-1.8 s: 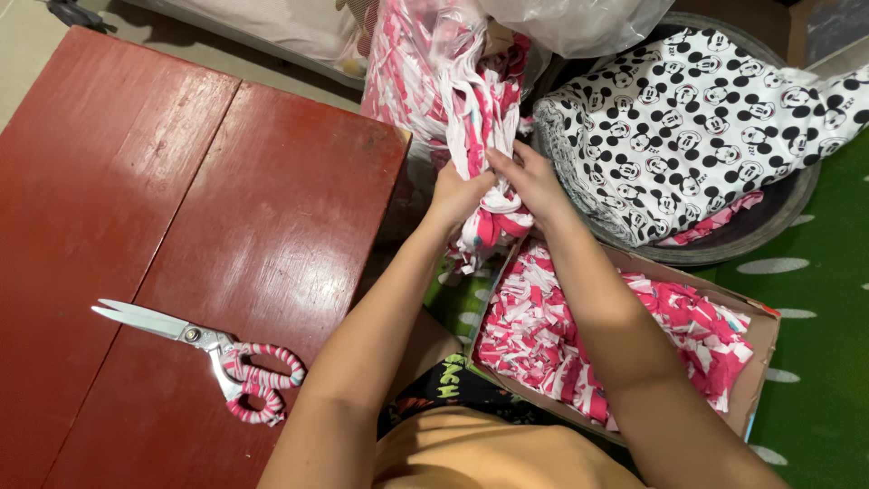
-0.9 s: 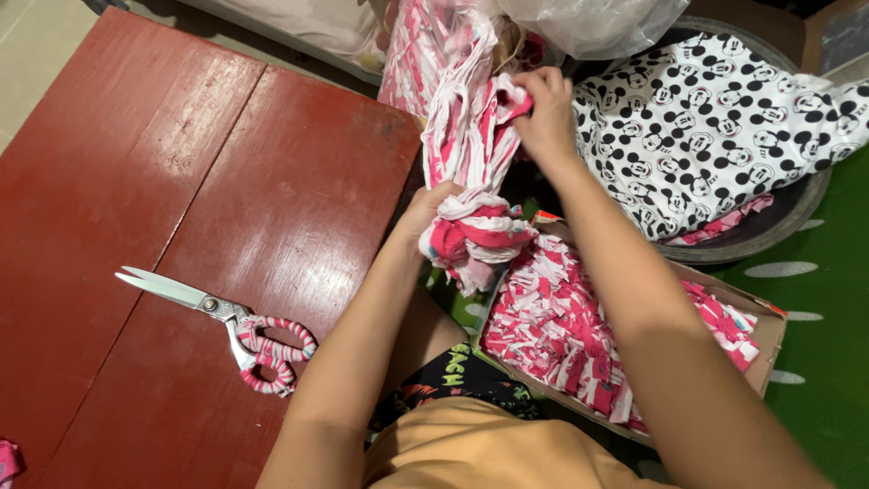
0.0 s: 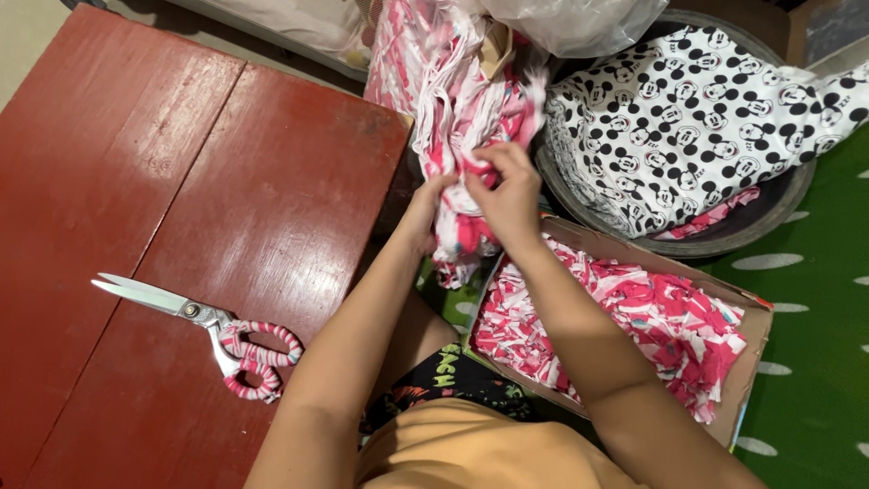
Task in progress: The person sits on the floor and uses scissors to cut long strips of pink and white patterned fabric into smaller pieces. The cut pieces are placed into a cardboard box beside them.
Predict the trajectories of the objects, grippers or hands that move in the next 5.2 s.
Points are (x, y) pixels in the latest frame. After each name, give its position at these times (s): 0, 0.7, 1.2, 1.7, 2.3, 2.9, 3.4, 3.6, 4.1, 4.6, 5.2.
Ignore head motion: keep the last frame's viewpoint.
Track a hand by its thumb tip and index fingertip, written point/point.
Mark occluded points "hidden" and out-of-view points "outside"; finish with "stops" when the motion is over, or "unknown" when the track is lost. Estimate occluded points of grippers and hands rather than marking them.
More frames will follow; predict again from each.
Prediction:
bundle of pink and white fabric strips: (464, 143) (468, 148) (467, 144) (459, 154) (433, 163) (367, 133) (351, 124) (350, 124) (316, 155) (317, 152) (317, 160)
left hand: (455, 174)/(476, 178) (461, 171)/(472, 179) (462, 172)/(472, 178) (447, 173)/(468, 178) (408, 179)/(431, 178) (326, 137)/(329, 134) (321, 161)/(291, 104) (326, 159)/(303, 105) (442, 163)/(415, 11) (469, 127)/(413, 25) (413, 115)/(413, 45)
right hand: (470, 173)/(474, 154) (521, 99)/(530, 87) (511, 137)/(504, 142) (486, 48)/(485, 35) (497, 63)/(480, 40) (506, 63)/(487, 35) (495, 119)/(503, 94) (480, 129)/(486, 105) (462, 143)/(455, 137) (456, 145)/(450, 143) (500, 95)/(483, 63)

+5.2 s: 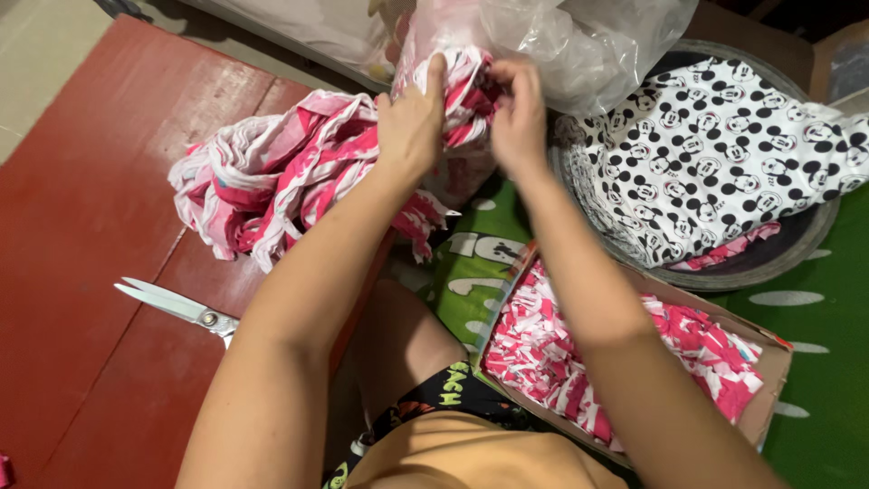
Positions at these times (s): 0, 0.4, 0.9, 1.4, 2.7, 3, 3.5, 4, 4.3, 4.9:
bundle of pink and white fabric strips: (333, 156) (380, 132) (336, 122) (241, 146) (163, 175) (163, 175) (157, 167) (122, 191) (137, 175) (141, 171)
scissors with fabric-wrapped handles: (221, 325) (221, 325) (221, 325) (221, 325) (189, 368) (197, 406) (192, 414) stops
left hand: (426, 121)/(431, 54) (375, 130)/(377, 53) (321, 130)/(287, 49) (212, 158)/(183, 87) (210, 347)/(204, 318) (233, 386)/(212, 373) (177, 281)/(171, 251) (188, 285)/(159, 268) (142, 309)/(117, 277) (168, 300)/(182, 273)
right hand: (511, 105)/(497, 74) (512, 83)/(490, 48) (459, 146)/(455, 124) (333, 203)/(328, 165) (285, 326)/(261, 304) (279, 279)/(262, 273) (321, 199)/(283, 186) (278, 280)/(239, 274) (301, 246)/(269, 233) (305, 233)/(296, 220)

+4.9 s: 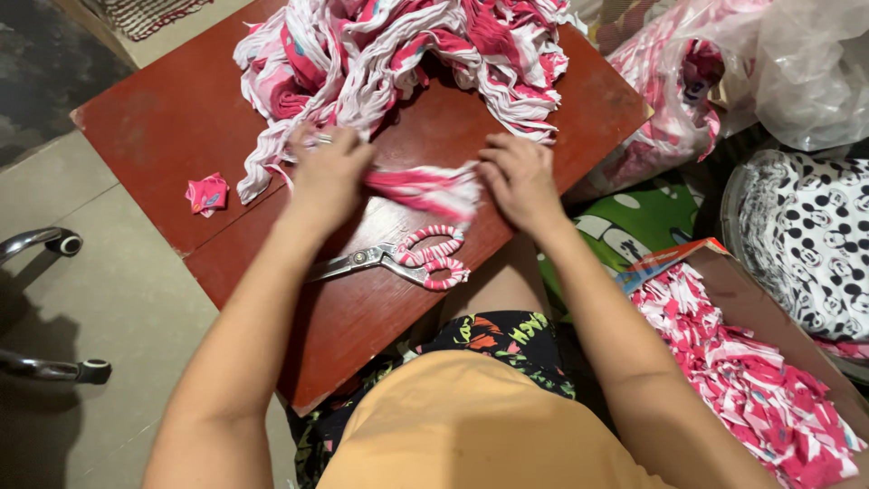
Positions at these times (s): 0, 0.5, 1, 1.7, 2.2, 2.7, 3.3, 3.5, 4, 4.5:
bundle of pink and white fabric strips: (401, 54) (401, 58) (397, 51) (394, 61) (397, 75) (409, 85) stops
left hand: (351, 171)/(371, 154) (340, 174)/(340, 133) (320, 152)/(320, 114) (358, 226)/(343, 218) (362, 204)/(361, 161) (308, 200)/(309, 186) (396, 219)/(390, 192) (397, 218)/(403, 190) (392, 226)/(386, 188) (347, 205)/(337, 178)
right hand: (484, 168)/(484, 153) (457, 86)/(457, 40) (470, 113)/(455, 82) (412, 80)/(400, 75) (477, 154)/(458, 136) (522, 143)/(502, 124) (491, 183)/(490, 162) (502, 166)/(499, 156) (430, 184)/(417, 164) (450, 177)/(444, 161)

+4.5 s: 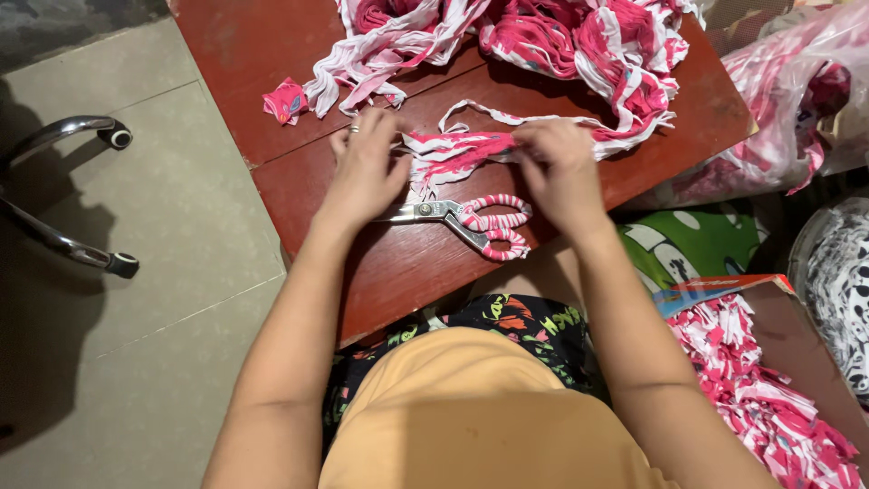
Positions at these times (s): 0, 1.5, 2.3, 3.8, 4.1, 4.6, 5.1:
left hand: (409, 163)/(405, 134) (382, 183)/(383, 165) (408, 209)/(395, 197) (424, 200)/(423, 194) (397, 177)/(392, 177) (445, 174)/(437, 143) (398, 124)/(392, 97)
right hand: (520, 156)/(520, 139) (512, 175)/(511, 161) (416, 205)/(424, 203) (433, 200)/(438, 185) (481, 192)/(480, 186) (532, 185)/(544, 173) (557, 183)/(567, 185)

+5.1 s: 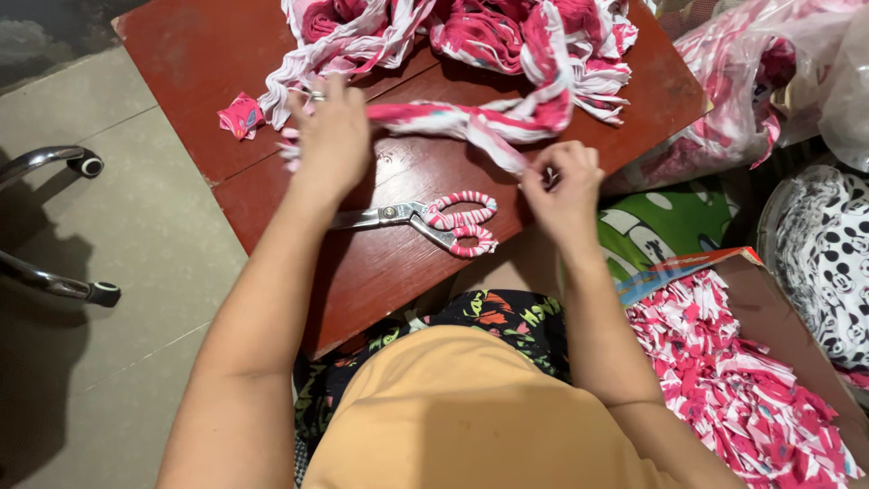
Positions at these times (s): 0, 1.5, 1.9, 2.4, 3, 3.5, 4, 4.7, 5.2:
bundle of pink and white fabric strips: (462, 48) (487, 37) (497, 24) (484, 24) (459, 26) (445, 21) (447, 43) stops
single pink and white fabric strip: hidden (566, 180) (610, 168) (520, 122) (380, 183) (349, 183) (342, 179) (397, 183) (408, 140)
left hand: (365, 126)/(356, 99) (544, 153)/(561, 124) (542, 132)/(533, 109) (515, 73)/(520, 83) (347, 115)/(345, 120) (312, 146)/(315, 148) (267, 158)/(274, 152) (396, 171)/(400, 176) (365, 156)/(362, 166)
right hand: (527, 172)/(537, 173) (606, 108)/(596, 96) (652, 105)/(639, 100) (534, 99)/(530, 80) (516, 84)/(512, 49) (433, 118)/(402, 91) (463, 132)/(461, 120) (402, 158)/(379, 128) (474, 111)/(463, 111)

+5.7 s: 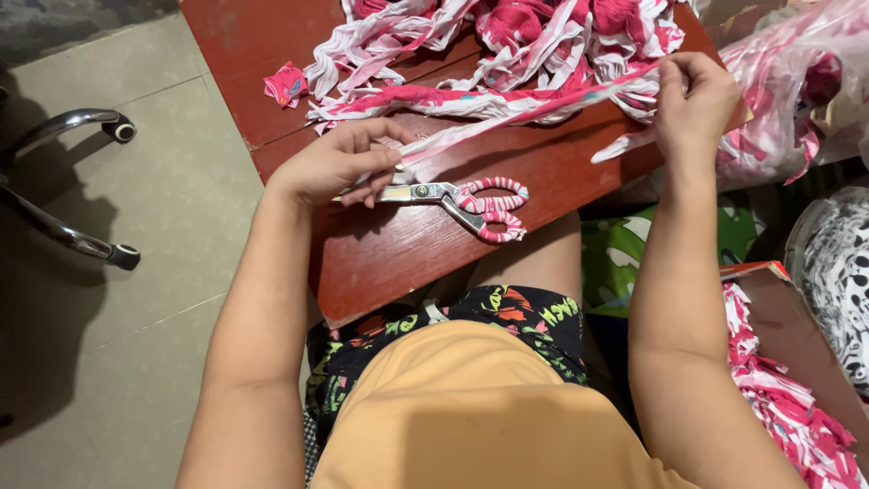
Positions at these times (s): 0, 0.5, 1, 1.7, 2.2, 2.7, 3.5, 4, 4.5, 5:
scissors with fabric-wrapped handles: (443, 194) (443, 194) (443, 194) (443, 194) (435, 217) (468, 242) (470, 249) (470, 273) (443, 264) (433, 254)
single pink and white fabric strip: (530, 113) (539, 141) (566, 132) (514, 142) (510, 138) (510, 138) (513, 143) (497, 137) (502, 138) (500, 144)
left hand: (399, 153)/(416, 148) (421, 156)/(423, 144) (407, 147)/(411, 135) (381, 178)/(378, 166) (407, 222)/(403, 204) (447, 240)/(444, 210) (381, 149)/(373, 151) (375, 176)/(380, 187) (380, 191)/(389, 204) (380, 193)/(389, 207)
right hand: (663, 63)/(662, 61) (435, 162)/(425, 143) (483, 149)/(483, 145) (512, 207)/(507, 187) (479, 252)/(476, 225) (501, 297)/(513, 279) (491, 288)/(484, 300) (497, 321)/(493, 333) (464, 300)/(465, 323) (456, 284)/(453, 314)

